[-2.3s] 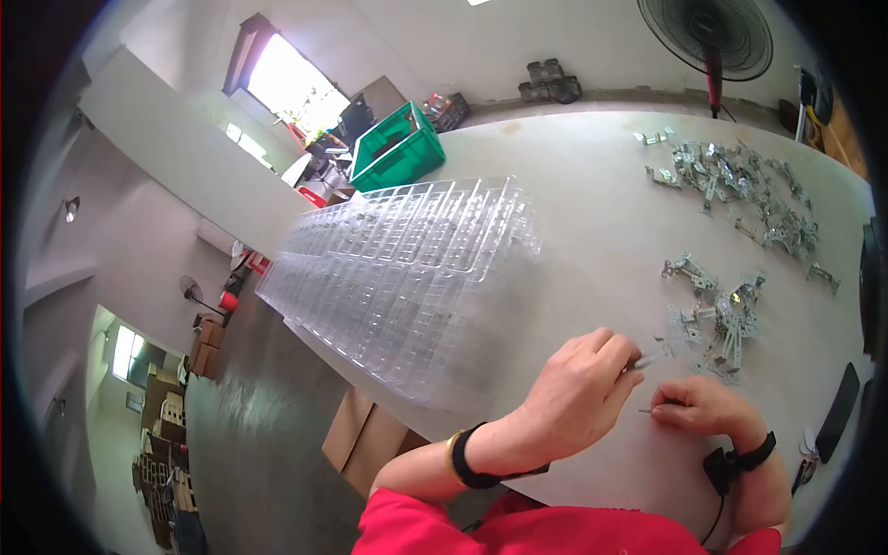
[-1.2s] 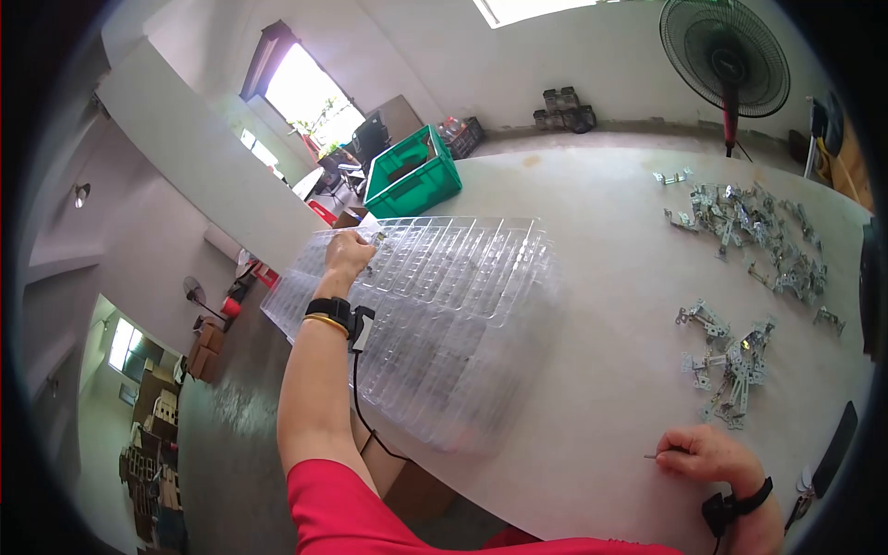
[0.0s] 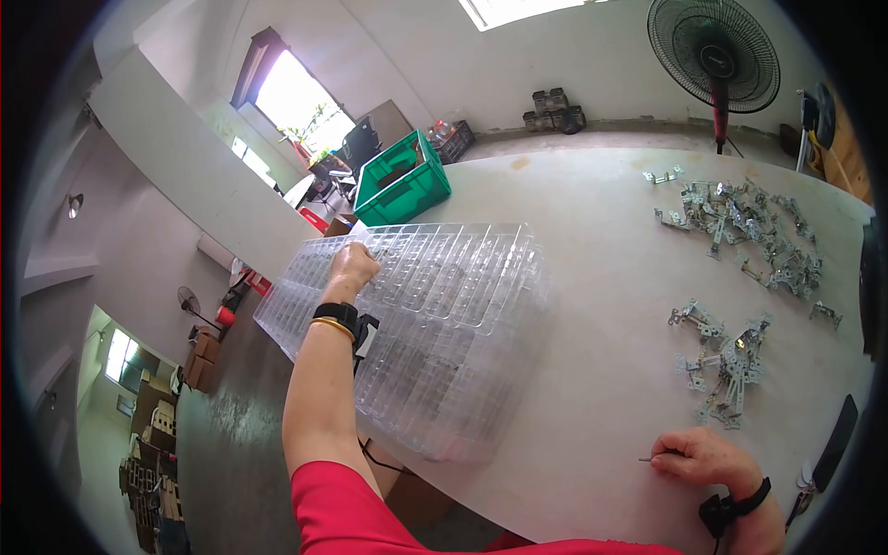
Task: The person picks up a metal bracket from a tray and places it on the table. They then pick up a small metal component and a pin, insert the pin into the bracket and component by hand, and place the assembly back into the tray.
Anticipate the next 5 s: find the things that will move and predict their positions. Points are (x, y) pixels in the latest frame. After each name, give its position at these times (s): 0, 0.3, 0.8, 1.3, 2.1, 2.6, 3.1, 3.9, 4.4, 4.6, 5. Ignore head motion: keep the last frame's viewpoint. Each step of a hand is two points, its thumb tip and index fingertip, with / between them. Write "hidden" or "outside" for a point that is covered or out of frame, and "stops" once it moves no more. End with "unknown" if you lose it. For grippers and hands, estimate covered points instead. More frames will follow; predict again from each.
silver metal bracket: (705, 364) (705, 364) (705, 364) (705, 364) (705, 364) (698, 361) (698, 357) (694, 341) (695, 347) (697, 349) (701, 335)
thin metal pin: (647, 459) (647, 460) (647, 459) (645, 459) (644, 459) (643, 459) (643, 461) (740, 343) (723, 337) (727, 333) (740, 322)
left hand: (374, 267)/(370, 265) (375, 267)/(370, 271) (375, 249)/(365, 251) (643, 475)/(663, 455) (685, 361)/(683, 343) (684, 369)/(686, 349) (685, 365)/(686, 349) (679, 354)/(678, 340) (679, 355)/(681, 339) (682, 352)/(684, 333) (688, 342)/(690, 334)
right hand: (656, 463)/(657, 463) (656, 463)/(657, 463) (657, 463)/(657, 462) (655, 464)/(658, 461) (654, 462)/(659, 459) (653, 463)/(658, 460) (655, 464)/(660, 461) (744, 349)/(742, 357) (727, 341)/(725, 349) (729, 337)/(725, 347) (740, 330)/(738, 336)

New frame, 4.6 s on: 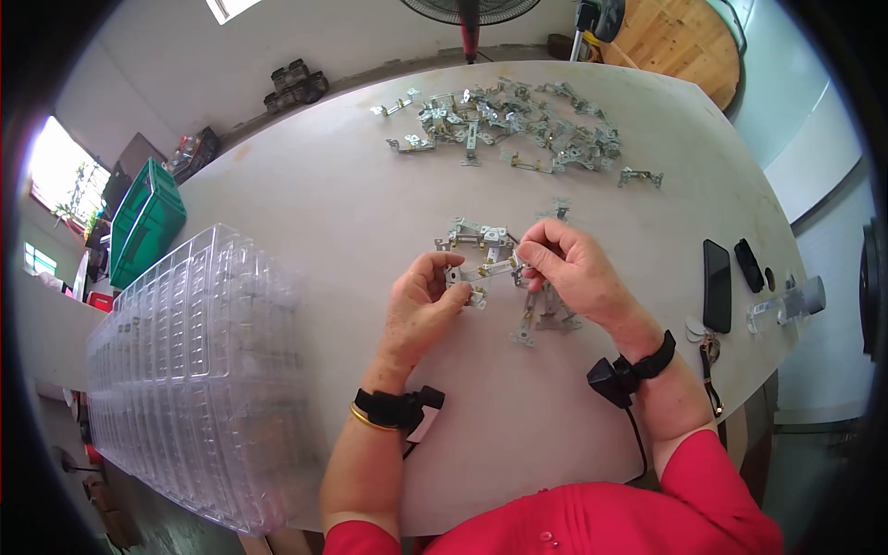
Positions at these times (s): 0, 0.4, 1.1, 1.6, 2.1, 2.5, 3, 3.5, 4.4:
silver metal bracket: (484, 272) (482, 256) (479, 256) (495, 272) (496, 281) (485, 293) (466, 284) (473, 270) (493, 285)
thin metal pin: (515, 241) (526, 224) (526, 228) (548, 236) (545, 246) (521, 257) (533, 239) (518, 261) (519, 270)
left hand: (467, 284)/(461, 260) (466, 271)/(468, 259) (473, 282)/(466, 268) (470, 283)/(459, 279) (449, 262)/(436, 281) (459, 261)/(501, 287) (461, 261)/(481, 272) (465, 261)/(483, 267) (498, 286)/(495, 286)
right hand: (520, 245)/(520, 257) (531, 233)/(530, 240) (532, 240)/(529, 244) (551, 248)/(547, 254) (550, 259)/(547, 261) (533, 267)/(533, 269) (542, 251)/(543, 253) (528, 270)/(535, 273) (531, 279)/(527, 279)

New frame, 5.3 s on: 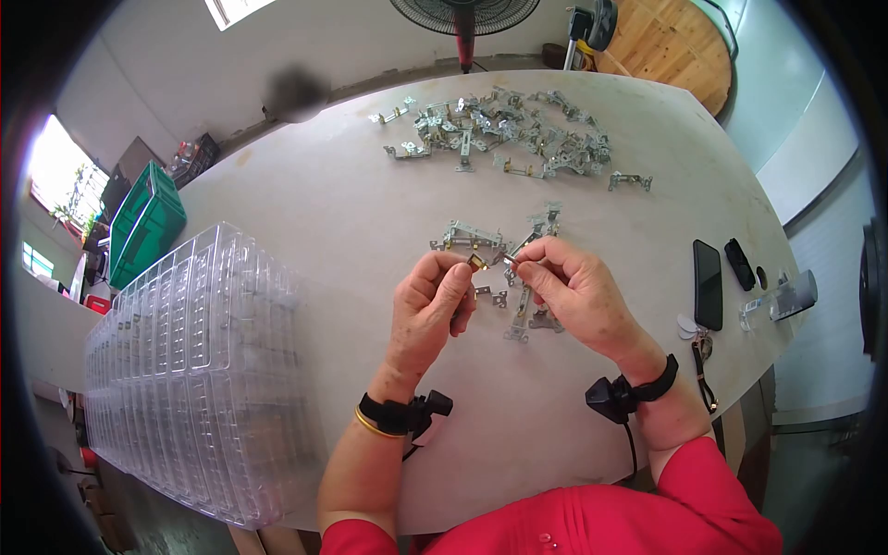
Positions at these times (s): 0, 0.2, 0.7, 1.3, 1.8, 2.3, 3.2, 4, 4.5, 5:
silver metal bracket: (470, 272) (475, 274) (495, 286) (482, 279) (493, 284) (475, 295) (495, 286) (484, 281) stops
thin metal pin: (511, 259) (513, 262) (517, 269) (531, 251) (519, 259) (512, 271) hidden (511, 263) (506, 271) (506, 278)
left hand: (462, 264)/(474, 269) (468, 269)/(477, 273) (487, 284)/(489, 293) (475, 275)/(482, 287) (484, 279)/(490, 290) (466, 272)/(478, 279) (483, 295)/(502, 272) (478, 277)/(489, 279) (478, 275)/(483, 278) (494, 287)/(485, 287)
right hand: (521, 267)/(518, 270) (525, 266)/(519, 265) (532, 261)/(513, 275) (541, 243)/(538, 259) (528, 264)/(518, 268) (519, 286)/(520, 283) (522, 264)/(515, 274) (524, 271)/(521, 273) (521, 278)/(519, 269) (519, 285)/(517, 280)

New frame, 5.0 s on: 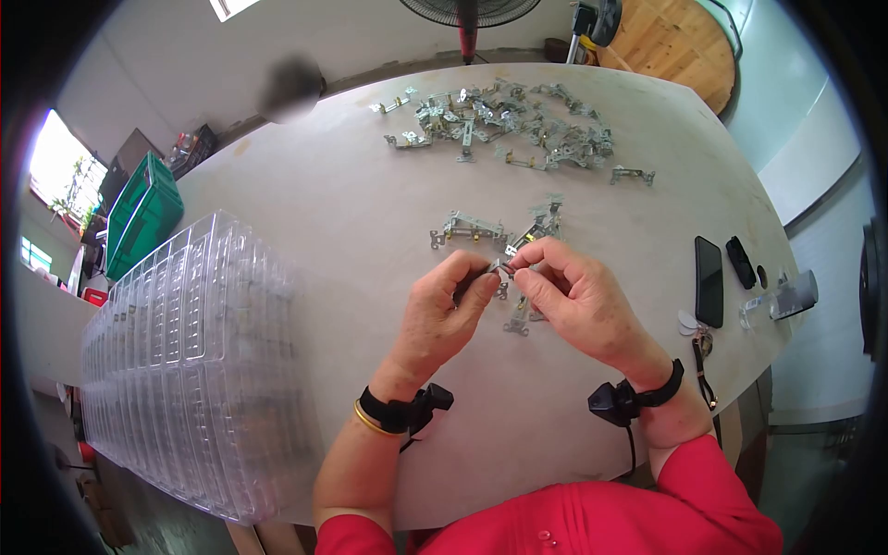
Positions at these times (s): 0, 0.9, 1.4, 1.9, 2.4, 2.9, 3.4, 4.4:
silver metal bracket: (488, 275) (470, 280) (485, 274) (505, 280) (493, 298) (492, 300) (489, 275) (495, 272)
thin metal pin: (508, 269) (514, 252) (518, 254) (523, 257) (519, 272) (516, 271) (519, 255) hidden
left hand: (496, 278)/(487, 278) (467, 260)/(482, 265) (481, 270)/(489, 271) (502, 291)/(492, 289) (519, 306)/(505, 294) (520, 309)/(506, 295) (509, 279)/(496, 253) (488, 254)/(493, 265)
right hand: (522, 276)/(520, 271) (527, 262)/(523, 262) (531, 259)/(525, 260) (535, 250)/(520, 264) (524, 272)/(520, 271) (522, 272)/(522, 265) (531, 257)/(525, 262) (520, 317)/(524, 309)

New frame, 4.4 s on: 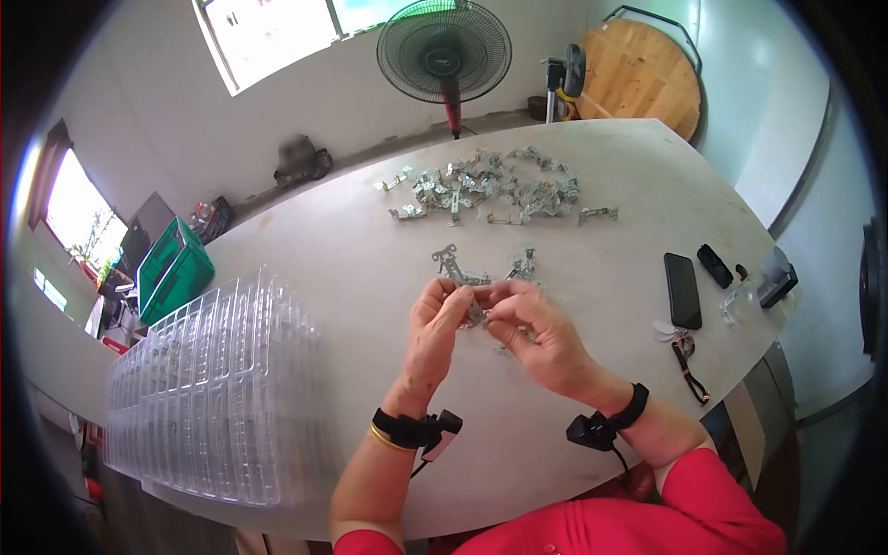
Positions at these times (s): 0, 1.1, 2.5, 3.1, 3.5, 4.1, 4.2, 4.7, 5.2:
silver metal bracket: (470, 298) (480, 322) (420, 386) (361, 417) (291, 453) (199, 487) (172, 477) (133, 442) (157, 431)
thin metal pin: hidden (487, 329) (487, 432) (491, 433) (494, 426) (488, 413) stops
left hand: (464, 286)/(471, 296) (482, 338)/(472, 328) (419, 398)/(408, 395) (366, 439)/(351, 426) (300, 475)/(279, 463) (213, 504)/(189, 489) (184, 493)/(166, 483) (138, 450)/(132, 448) (162, 436)/(158, 434)
right hand: (492, 329)/(493, 321) (498, 332)/(505, 326) (497, 423)/(501, 431) (501, 425)/(503, 429) (502, 421)/(506, 425) (499, 410)/(500, 413) stops

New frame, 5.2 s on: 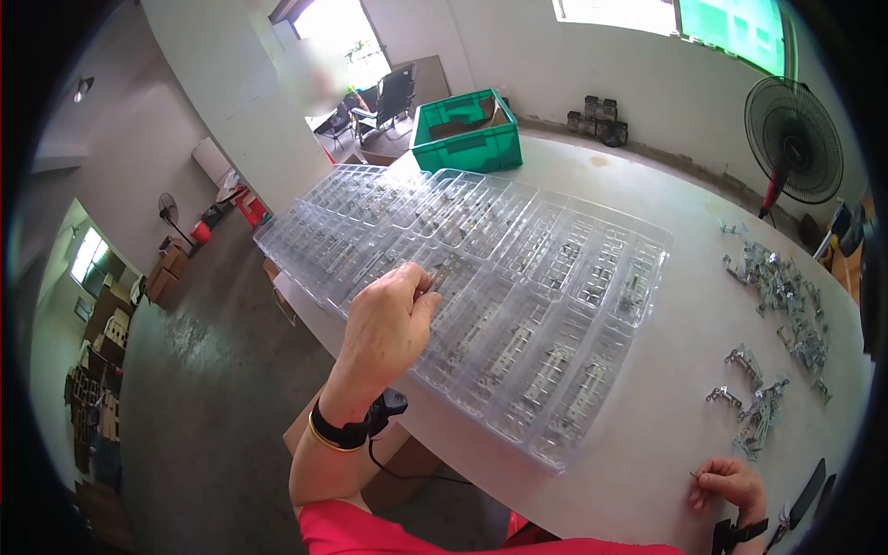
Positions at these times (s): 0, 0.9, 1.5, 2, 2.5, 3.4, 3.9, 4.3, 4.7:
silver metal bracket: (426, 284) (446, 293) (449, 295) hidden hidden hidden hidden hidden hidden
silver metal bracket: (726, 397) (726, 397) (726, 397) (726, 397) (726, 397) (726, 400) (728, 418) stops
thin metal pin: (694, 475) (694, 475) (691, 477) (688, 484) (688, 503) stops
left hand: (430, 293)/(422, 287) (442, 302)/(431, 297) (447, 304)/(434, 300) outside (778, 425)/(782, 418) (725, 412)/(734, 396) (745, 416)/(742, 413) (739, 406)/(739, 413) (739, 405)/(739, 411)
right hand: (703, 478)/(698, 481) (703, 478)/(698, 482) (700, 477)/(694, 483) (698, 487)/(690, 494) (697, 503)/(690, 510) (702, 503)/(696, 512) stops

